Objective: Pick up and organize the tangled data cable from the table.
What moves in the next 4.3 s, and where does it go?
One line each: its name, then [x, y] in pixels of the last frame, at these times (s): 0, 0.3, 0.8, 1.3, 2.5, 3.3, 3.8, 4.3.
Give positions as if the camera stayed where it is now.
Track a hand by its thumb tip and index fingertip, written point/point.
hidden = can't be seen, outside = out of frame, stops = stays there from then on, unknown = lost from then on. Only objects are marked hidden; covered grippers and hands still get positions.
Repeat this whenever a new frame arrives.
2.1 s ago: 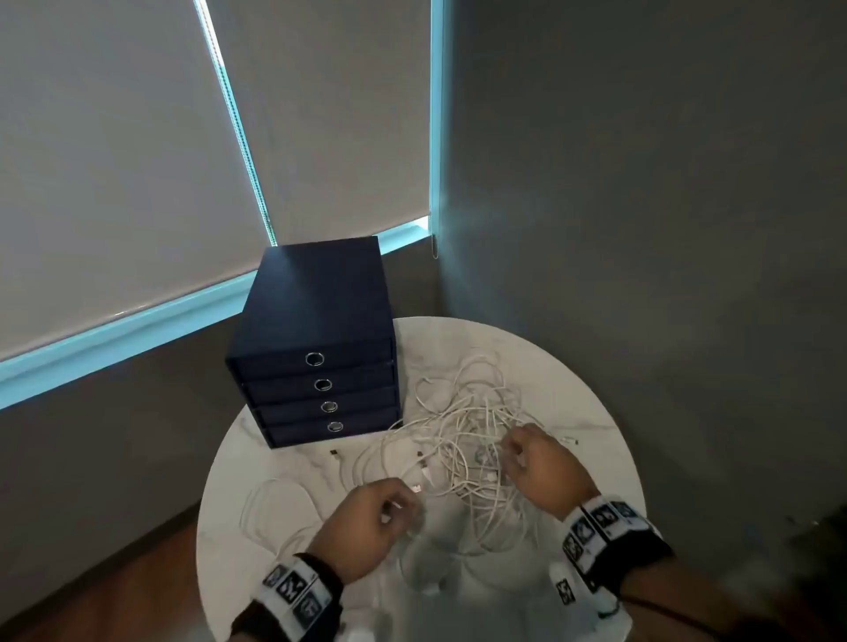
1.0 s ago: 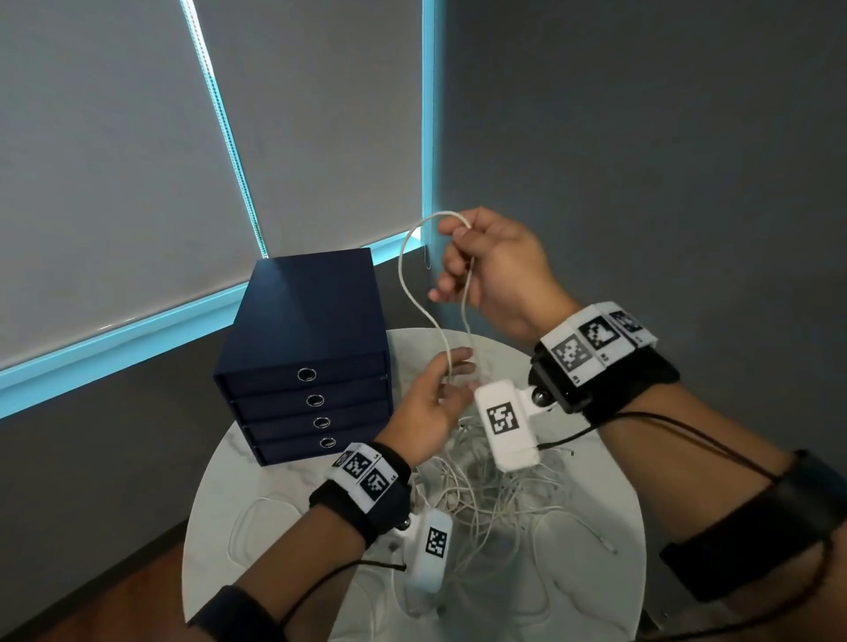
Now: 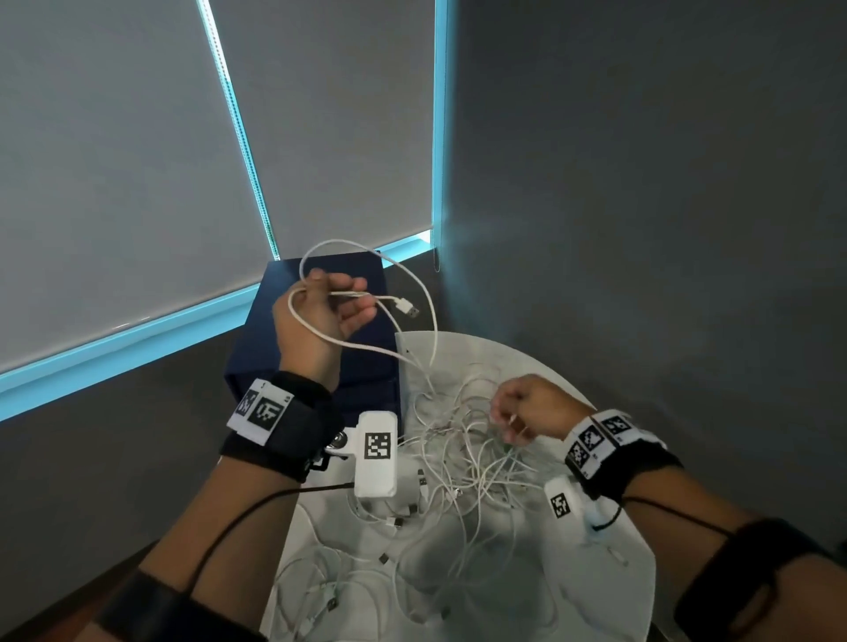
white data cable: [347, 294] [347, 289] [430, 327] [458, 337] [472, 377] [443, 395] [440, 392] [474, 384]
tangle of white cables: [463, 463] [462, 462] [454, 417] [471, 437] [465, 450] [465, 466] [460, 471] [469, 463]
left hand: [318, 270]/[350, 284] [318, 267]/[351, 277] [420, 327]/[435, 339] [470, 362]/[461, 372] [448, 397]/[442, 396] [444, 394]/[437, 403] [449, 390]/[452, 404] [420, 422]/[415, 430]
right hand: [498, 405]/[496, 419] [462, 427]/[451, 423] [461, 297]/[459, 318] [455, 306]/[454, 329] [503, 328]/[492, 349] [461, 396]/[457, 394] [452, 409]/[457, 406] [494, 332]/[503, 348]

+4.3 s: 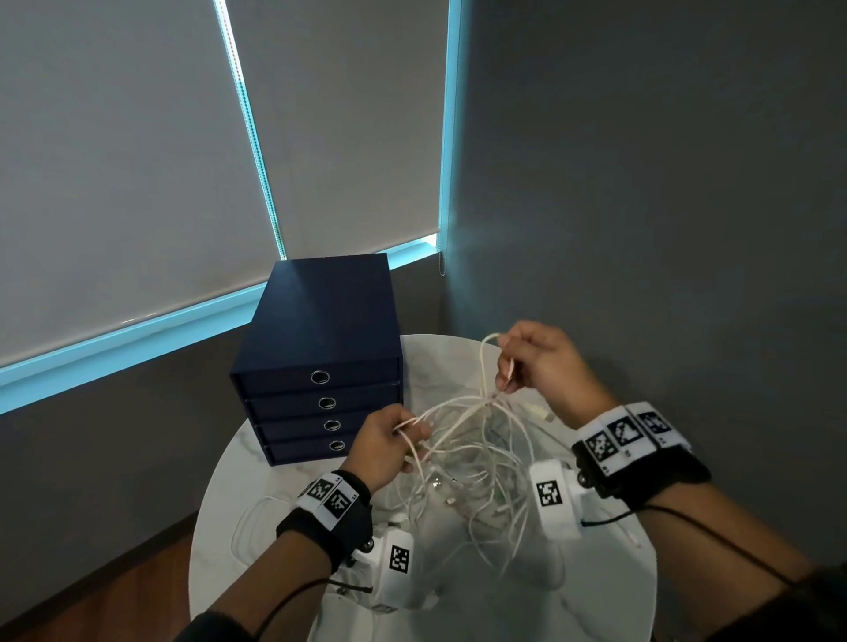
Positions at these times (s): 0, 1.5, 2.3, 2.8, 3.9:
white data cable: [479, 390] [479, 289] [475, 302] [504, 242] [396, 278]
tangle of white cables: [474, 470] [472, 501] stops
left hand: [424, 427]/[419, 434] [428, 400]/[442, 407] [466, 375]/[480, 373] [437, 366]/[453, 360] [446, 288]/[449, 306]
right hand: [501, 339]/[510, 356] [541, 260]/[540, 282] [491, 342]/[485, 332] [555, 213]/[548, 217] [439, 301]/[438, 329]

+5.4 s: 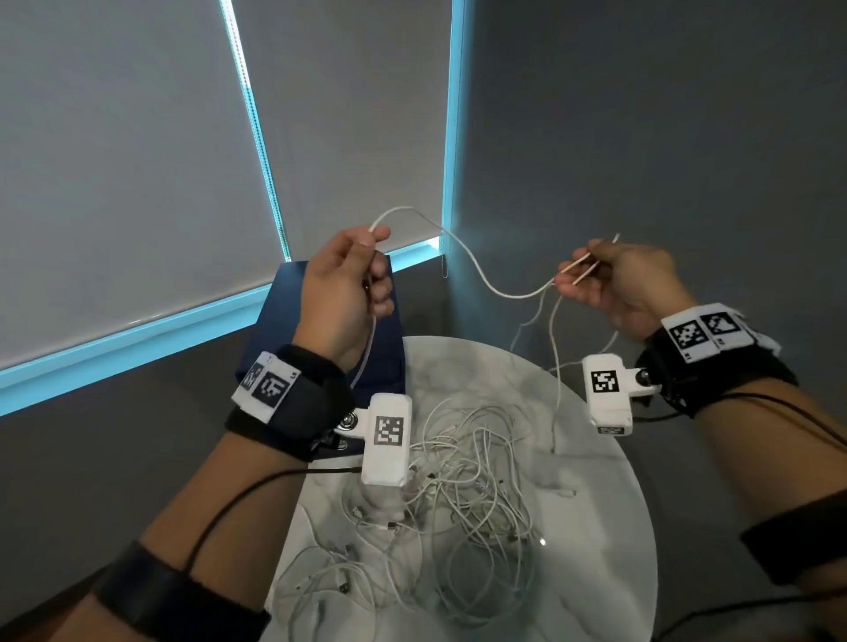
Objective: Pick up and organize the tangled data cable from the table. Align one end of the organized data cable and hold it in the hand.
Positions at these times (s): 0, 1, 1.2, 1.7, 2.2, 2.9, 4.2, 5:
white data cable: [479, 271] [513, 353] [535, 395] [469, 415] [413, 435] [481, 516] [375, 410] [386, 415]
left hand: [367, 241]/[386, 238] [425, 413]/[437, 426] [419, 426]/[432, 439] [457, 416]/[452, 424] [339, 369]/[356, 388] [320, 441]/[327, 465] [386, 406]/[404, 429] [394, 423]/[414, 427]
right hand: [591, 243]/[579, 257] [576, 312]/[576, 319] [626, 369]/[627, 377] [485, 422]/[482, 429] [474, 453]/[475, 468] [707, 500]/[724, 501] [440, 346]/[453, 353] [476, 389]/[466, 378]

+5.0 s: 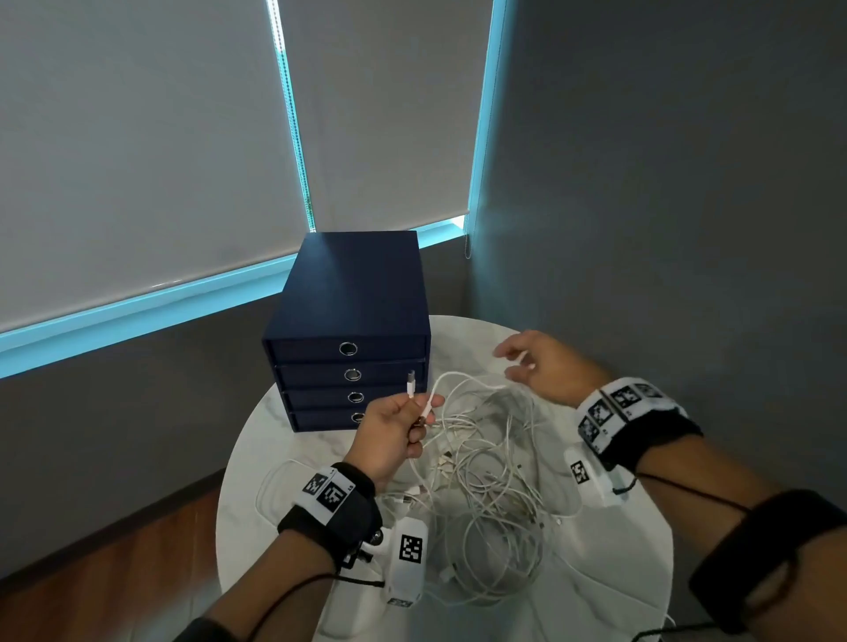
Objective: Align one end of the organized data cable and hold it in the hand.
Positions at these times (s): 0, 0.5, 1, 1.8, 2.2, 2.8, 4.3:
white data cable: [412, 390] [394, 389] [400, 407] [456, 364] [412, 359] [402, 442] [470, 508]
left hand: [420, 399]/[439, 405] [408, 391]/[433, 399] [381, 372]/[407, 382] [472, 367]/[492, 375] [423, 359]/[450, 375] [376, 367]/[395, 389] [394, 435]/[397, 451]
right hand: [504, 371]/[494, 359] [467, 374]/[459, 389] [454, 428]/[458, 448] [481, 286]/[468, 313] [503, 313]/[492, 341] [653, 497]/[660, 511] [613, 496]/[618, 504]

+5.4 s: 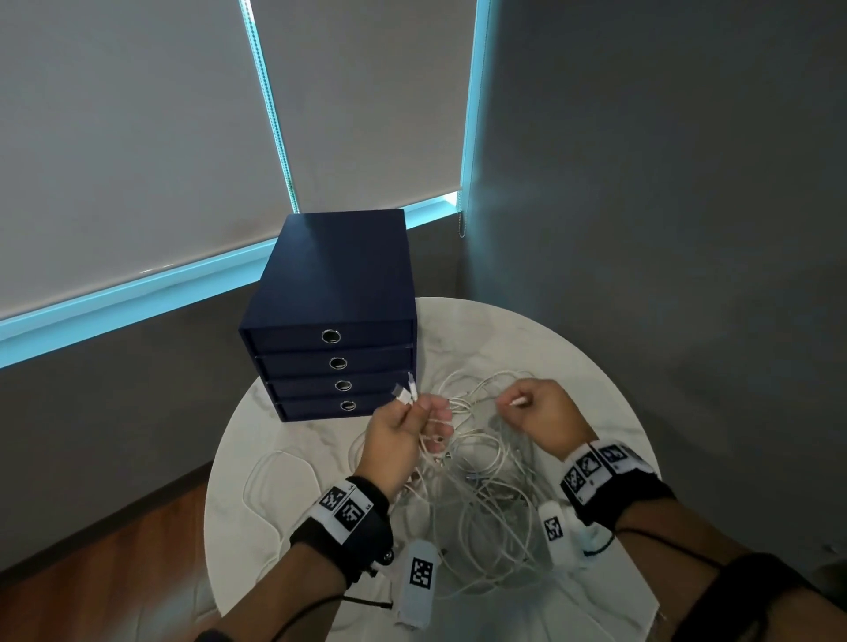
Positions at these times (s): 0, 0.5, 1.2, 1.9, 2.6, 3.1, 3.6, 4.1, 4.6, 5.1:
white data cable: [408, 400] [424, 389] [428, 367] [396, 383] [412, 356] [407, 365] [410, 344] [375, 347] [412, 434] [411, 409]
left hand: [425, 399]/[446, 409] [437, 396]/[458, 410] [437, 373]/[444, 399] [408, 392]/[424, 406] [428, 363]/[444, 382] [413, 372]/[431, 386] [422, 349]/[440, 367] [390, 356]/[407, 365] [418, 440]/[426, 462] [419, 373]/[442, 386]
right hand: [502, 411]/[501, 409] [513, 317]/[511, 315] [450, 378]/[451, 383] [617, 208]/[595, 211] [465, 279]/[458, 296] [548, 260]/[529, 245] [464, 296]/[464, 317] [498, 323]/[494, 339] [581, 365]/[568, 365] [441, 413]/[434, 399]

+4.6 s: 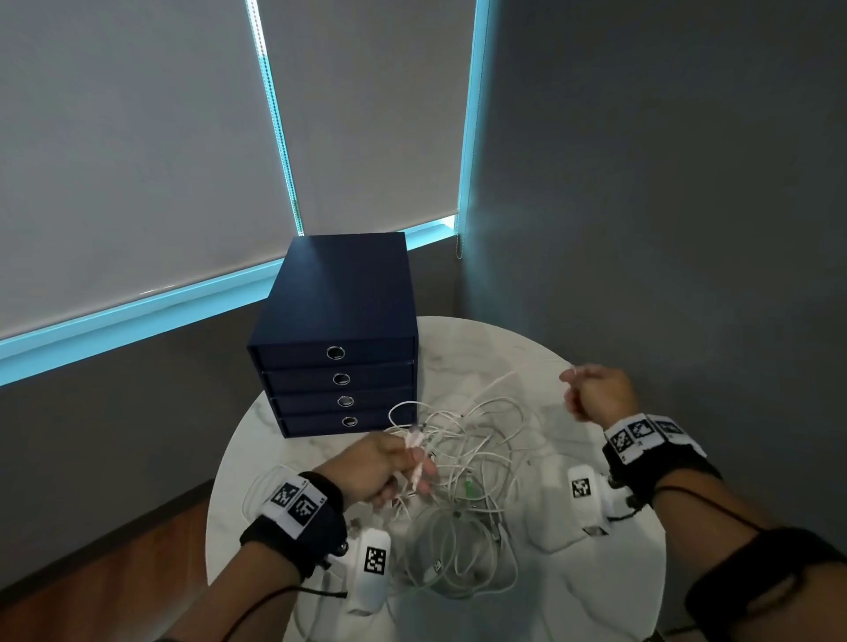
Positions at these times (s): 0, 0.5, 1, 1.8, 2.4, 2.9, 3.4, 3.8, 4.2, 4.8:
white data cable: [414, 447] [414, 422] [387, 408] [408, 409] [392, 414] [414, 396] [431, 406] [433, 420] [438, 420] [383, 426]
left hand: [419, 453]/[428, 475] [421, 388]/[443, 400] [373, 362]/[388, 374] [409, 365]/[431, 378] [382, 369]/[398, 379] [418, 388]/[433, 404] [444, 415]/[449, 424] [445, 433]/[449, 433] [442, 405]/[450, 433] [304, 349]/[315, 366]
right hand: [576, 381]/[563, 381] [442, 427]/[435, 413] [537, 565]/[523, 561] [436, 394]/[433, 398] [425, 449]/[427, 456] [450, 381]/[439, 381] [414, 384]/[412, 390] [435, 384]/[435, 393] [431, 373]/[438, 394] [487, 437]/[505, 459]

